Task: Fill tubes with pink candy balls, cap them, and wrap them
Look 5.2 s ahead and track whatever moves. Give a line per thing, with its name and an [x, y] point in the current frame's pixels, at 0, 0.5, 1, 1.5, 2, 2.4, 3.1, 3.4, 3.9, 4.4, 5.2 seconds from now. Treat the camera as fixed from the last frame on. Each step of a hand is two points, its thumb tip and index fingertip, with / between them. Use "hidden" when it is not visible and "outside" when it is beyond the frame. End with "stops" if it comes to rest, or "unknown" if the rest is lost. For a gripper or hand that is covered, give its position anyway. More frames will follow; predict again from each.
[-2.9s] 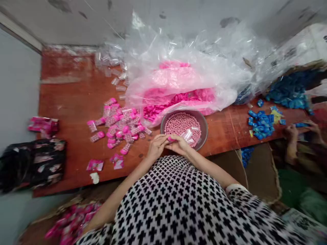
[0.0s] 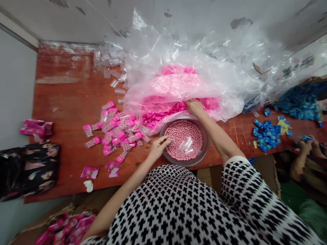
clear plastic tube: [170, 140] [172, 136] [174, 144] [172, 139] [171, 145] [130, 134] hidden hidden hidden hidden hidden
pink plastic cap: hidden [176, 134] [177, 141] [180, 139] [175, 143] [135, 130] hidden hidden hidden hidden hidden
clear plastic tube: hidden hidden hidden hidden hidden hidden [178, 147] [170, 137] [179, 140] [172, 144] hidden
clear plastic tube: hidden hidden hidden hidden hidden [188, 143] [192, 148] [195, 136] [182, 131] [174, 132] [178, 137]
left hand: [170, 141]/[172, 137] [173, 138]/[175, 133] [176, 144]/[178, 141] [174, 141]/[175, 136] [173, 144]/[175, 142] [134, 133]/[134, 128] [177, 148]/[177, 145] [170, 138]/[170, 135] [182, 145]/[184, 138] [173, 144]/[176, 141] [178, 141]/[179, 133]
right hand: [188, 105]/[185, 103] [177, 137]/[173, 129] [178, 146]/[174, 139] [189, 139]/[184, 137] [173, 140]/[170, 143] [188, 141]/[185, 138] [193, 153]/[193, 150] [199, 137]/[196, 135] [184, 132]/[182, 129] [176, 132]/[174, 132] [181, 141]/[178, 136]

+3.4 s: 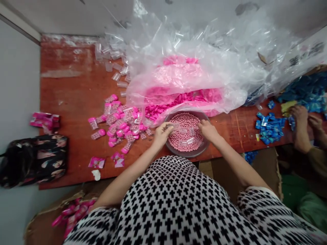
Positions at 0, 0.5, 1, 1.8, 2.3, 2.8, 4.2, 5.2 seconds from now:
clear plastic tube: [172, 127] [181, 132] [175, 135] hidden hidden hidden hidden hidden
clear plastic tube: [197, 127] [184, 122] [176, 124] [180, 127] [176, 129] [173, 126] [180, 132] [178, 130]
pink plastic cap: hidden hidden hidden hidden hidden hidden [185, 130] [180, 125]
left hand: [172, 127]/[172, 125] [184, 136]/[186, 130] [175, 135]/[178, 131] [180, 131]/[181, 124] [177, 131]/[177, 127] [176, 127]/[175, 126] [183, 134]/[184, 136] [180, 130]/[180, 129]
right hand: [201, 128]/[198, 126] [186, 123]/[184, 121] [178, 124]/[176, 124] [183, 130]/[181, 126] [190, 122]/[189, 119] [192, 90]/[193, 87] [188, 135]/[187, 134] [176, 136]/[179, 122]

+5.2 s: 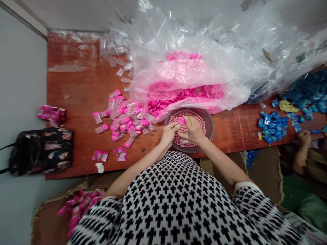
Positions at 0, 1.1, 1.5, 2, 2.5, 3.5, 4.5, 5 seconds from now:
clear plastic tube: [179, 125] [173, 125] [133, 111] hidden hidden hidden hidden hidden
pink plastic cap: [181, 120] [175, 120] [139, 111] hidden hidden hidden hidden hidden
clear plastic tube: hidden hidden [192, 124] [182, 121] [181, 124] [176, 122] [183, 112] [188, 122]
pink plastic cap: hidden hidden hidden hidden hidden hidden [202, 102] [190, 115]
left hand: [182, 125]/[181, 124] [175, 125]/[174, 122] [141, 119]/[138, 114] [175, 125]/[177, 122] [180, 126]/[181, 123] [177, 124]/[177, 121] [185, 114]/[185, 111] [190, 123]/[188, 119]
right hand: [177, 131]/[181, 117] [171, 135]/[176, 118] [194, 123]/[196, 119] [183, 123]/[182, 124] [181, 128]/[181, 122] [193, 107]/[192, 106] [206, 105]/[203, 103] [189, 121]/[189, 117]

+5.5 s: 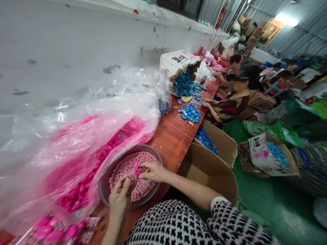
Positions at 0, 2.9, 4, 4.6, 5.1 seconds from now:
clear plastic tube: hidden [137, 176] [121, 181] [129, 178] [123, 179]
right hand: [137, 177]/[136, 169] [138, 176]/[136, 176] [124, 181]/[121, 179] [131, 175]/[126, 175] [127, 133]/[128, 134]

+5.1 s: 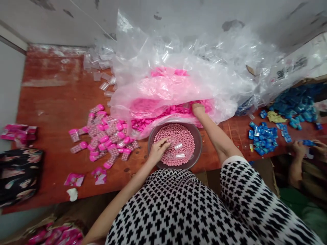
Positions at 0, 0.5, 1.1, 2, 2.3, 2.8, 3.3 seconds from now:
clear plastic tube: [169, 142] [170, 136] [175, 139] [176, 144] [175, 147] [167, 143] [173, 153]
pink plastic cap: hidden hidden [182, 137] [180, 142] [178, 146] [178, 142] [179, 151]
left hand: [169, 143]/[170, 139] [171, 136]/[172, 131] [175, 141]/[175, 134] [177, 146]/[179, 140] [176, 148]/[179, 143] [170, 144]/[171, 136] [175, 153]/[178, 147]

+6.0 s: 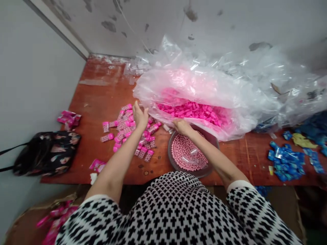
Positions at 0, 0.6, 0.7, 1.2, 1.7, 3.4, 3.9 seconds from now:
clear plastic tube: hidden hidden hidden [194, 153] [186, 150] hidden hidden
left hand: [148, 109]/[140, 102] [180, 127]/[180, 121] [181, 133]/[181, 127] [189, 153]/[190, 149] [178, 147]/[179, 143] unknown
right hand: [174, 126]/[173, 125] [207, 122]/[204, 122] [202, 134]/[200, 135] [196, 152]/[193, 149] [186, 151]/[184, 152] unknown

